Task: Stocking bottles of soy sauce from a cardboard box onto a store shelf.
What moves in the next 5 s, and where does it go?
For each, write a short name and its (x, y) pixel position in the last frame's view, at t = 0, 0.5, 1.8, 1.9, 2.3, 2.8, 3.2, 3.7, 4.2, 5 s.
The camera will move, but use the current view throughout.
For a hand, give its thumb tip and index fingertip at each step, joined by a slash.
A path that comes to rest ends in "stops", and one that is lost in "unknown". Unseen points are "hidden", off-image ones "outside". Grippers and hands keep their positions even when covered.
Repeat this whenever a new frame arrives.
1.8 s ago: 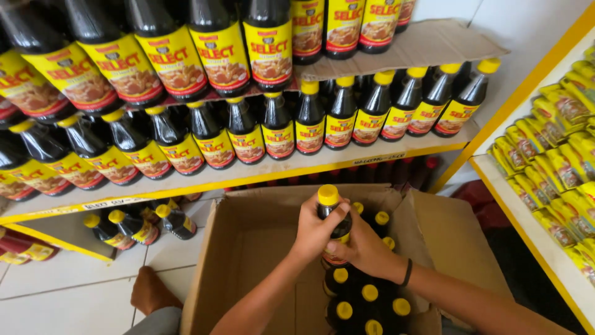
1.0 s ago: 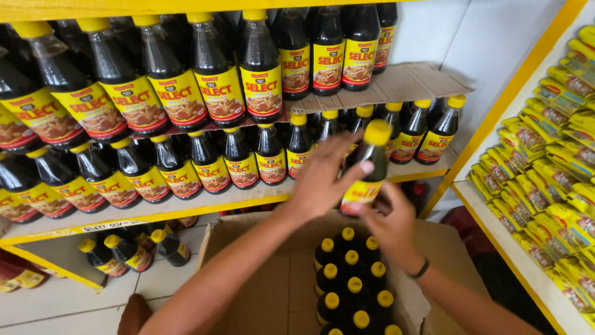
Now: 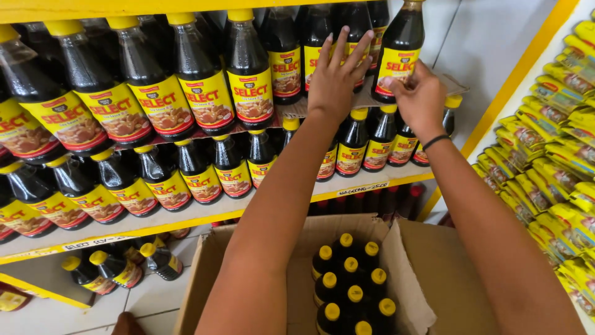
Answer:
soy sauce bottle with yellow cap: (400, 52) (392, 43) (420, 11) stops
soy sauce bottle with yellow cap: (326, 289) (326, 289) (326, 289) (326, 289) (326, 289) (318, 302) (320, 294) (312, 297) (309, 281) (354, 227)
left hand: (349, 83)/(369, 53) (360, 91)/(367, 55) (336, 176)/(335, 138) (321, 198)/(319, 166) (291, 254)/(287, 240) (300, 304)/(305, 289) (296, 285)/(302, 283) (293, 268)/(318, 282) (287, 260)/(305, 263) (336, 223)/(345, 209)
right hand: (386, 80)/(397, 65) (381, 66)/(394, 49) (385, 81)/(416, 50) (390, 98)/(409, 71) (315, 266)/(315, 246) (316, 311)/(312, 283) (321, 296)/(311, 279) (320, 270)/(312, 248) (314, 286)/(316, 257) (345, 259)/(354, 228)

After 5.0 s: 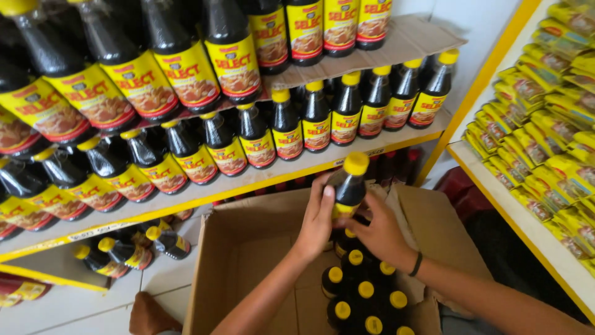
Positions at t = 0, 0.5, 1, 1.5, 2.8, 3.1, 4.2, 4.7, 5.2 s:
soy sauce bottle with yellow cap: (348, 194) outside outside outside outside outside stops
left hand: (328, 189)/(337, 176) (394, 40)/outside (389, 24)/outside (386, 20)/outside (381, 27)/outside (356, 95)/(372, 56) (306, 266)/(308, 248) (306, 270)/(311, 251) (314, 239)/(331, 245)
right hand: (340, 224)/(348, 194) (432, 45)/(451, 20) (423, 23)/outside (404, 9)/outside (390, 14)/outside (397, 48)/(412, 21) (324, 256)/(310, 239) (320, 266)/(317, 250) (330, 227)/(323, 217)

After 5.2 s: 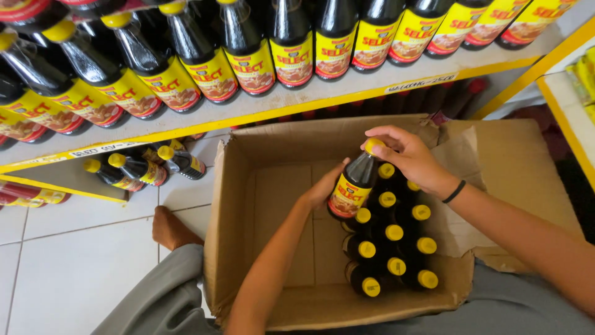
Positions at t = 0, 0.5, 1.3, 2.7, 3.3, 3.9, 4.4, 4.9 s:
soy sauce bottle with yellow cap: (355, 181) (380, 175) (410, 114) outside outside hidden hidden hidden
soy sauce bottle with yellow cap: (356, 220) (356, 220) (356, 220) (356, 220) (356, 220) (356, 220) (347, 237) (349, 233)
left hand: (344, 162)/(361, 171) (360, 150)/(387, 171) (358, 97)/(380, 102) outside outside (360, 88)/(356, 42) (331, 198)/(341, 200) (341, 208)/(354, 214)
right hand: (373, 152)/(365, 139) (401, 119)/(372, 133) (384, 151)/(390, 123) outside outside outside (347, 246)/(347, 230) (359, 236)/(348, 226)

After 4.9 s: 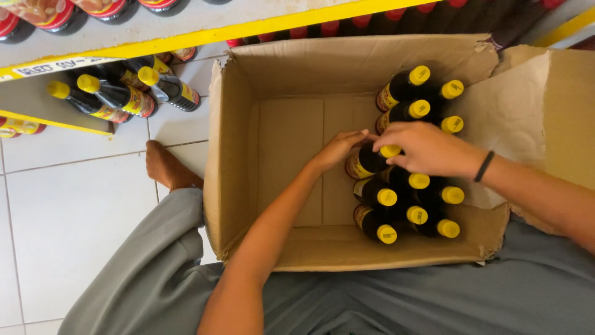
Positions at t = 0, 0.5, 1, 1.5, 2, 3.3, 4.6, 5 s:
soy sauce bottle with yellow cap: (371, 159) (400, 134) (414, 78) (463, 26) hidden hidden hidden hidden
left hand: (365, 130)/(378, 137) (389, 113)/(415, 135) (382, 59)/(415, 62) (418, 12)/(437, 10) unknown
right hand: (391, 163)/(378, 150) (440, 105)/(419, 65) (483, 77)/(454, 33) (454, 78)/(470, 27) unknown

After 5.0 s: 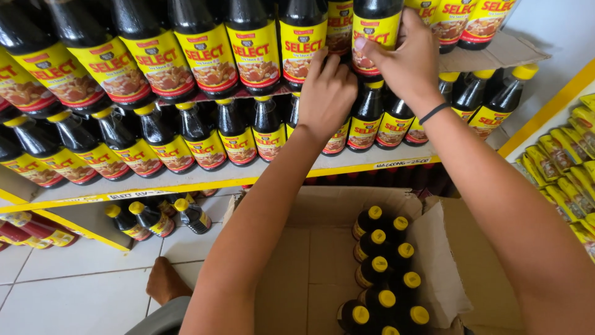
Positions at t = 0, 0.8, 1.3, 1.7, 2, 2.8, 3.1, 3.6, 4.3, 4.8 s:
soy sauce bottle with yellow cap: (376, 33) (376, 39) (360, 38) (355, 35) (357, 35) (356, 34) (355, 34) (355, 35) (347, 31) (347, 31)
left hand: (345, 87)/(342, 83) (345, 90)/(342, 84) (333, 73)/(339, 36) (321, 72)/(336, 31) (325, 75)/(340, 33) (332, 73)/(344, 30) (337, 69)/(347, 30) (336, 88)/(358, 31) (385, 74)/(403, 26) (502, 24)/outside
right hand: (359, 41)/(379, 24) (361, 40)/(380, 22) (349, 44)/(360, 23) (342, 47)/(357, 24) (344, 57)/(357, 18) (375, 42)/(360, 29) (368, 48)/(358, 32) (354, 60)/(361, 27) (491, 69)/(482, 52) (559, 75)/(540, 43)

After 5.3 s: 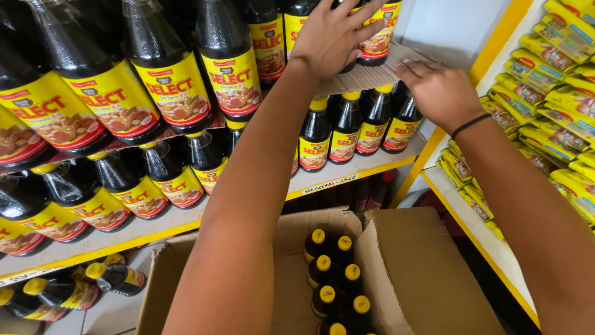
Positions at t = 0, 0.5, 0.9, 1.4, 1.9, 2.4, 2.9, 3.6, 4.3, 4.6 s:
soy sauce bottle with yellow cap: (324, 301) (324, 301) (324, 301) (324, 301) (324, 301) (324, 301) (319, 305) (314, 226) (311, 76) (311, 74)
left hand: (358, 50)/(381, 16) (362, 48)/(386, 15) (361, 52)/(385, 15) (355, 67)/(382, 15) (363, 79)/(384, 30) (291, 285)/(294, 276) (295, 308)/(299, 289) (294, 263)/(295, 228) (244, 93)/(233, 48) (243, 93)/(230, 43)
right hand: (413, 82)/(402, 68) (416, 80)/(405, 66) (417, 82)/(406, 67) (415, 82)/(404, 69) (408, 96)/(401, 77) (311, 247)/(309, 241) (314, 311)/(316, 298) (317, 251)/(314, 222) (296, 103)/(307, 72) (297, 100)/(305, 68)

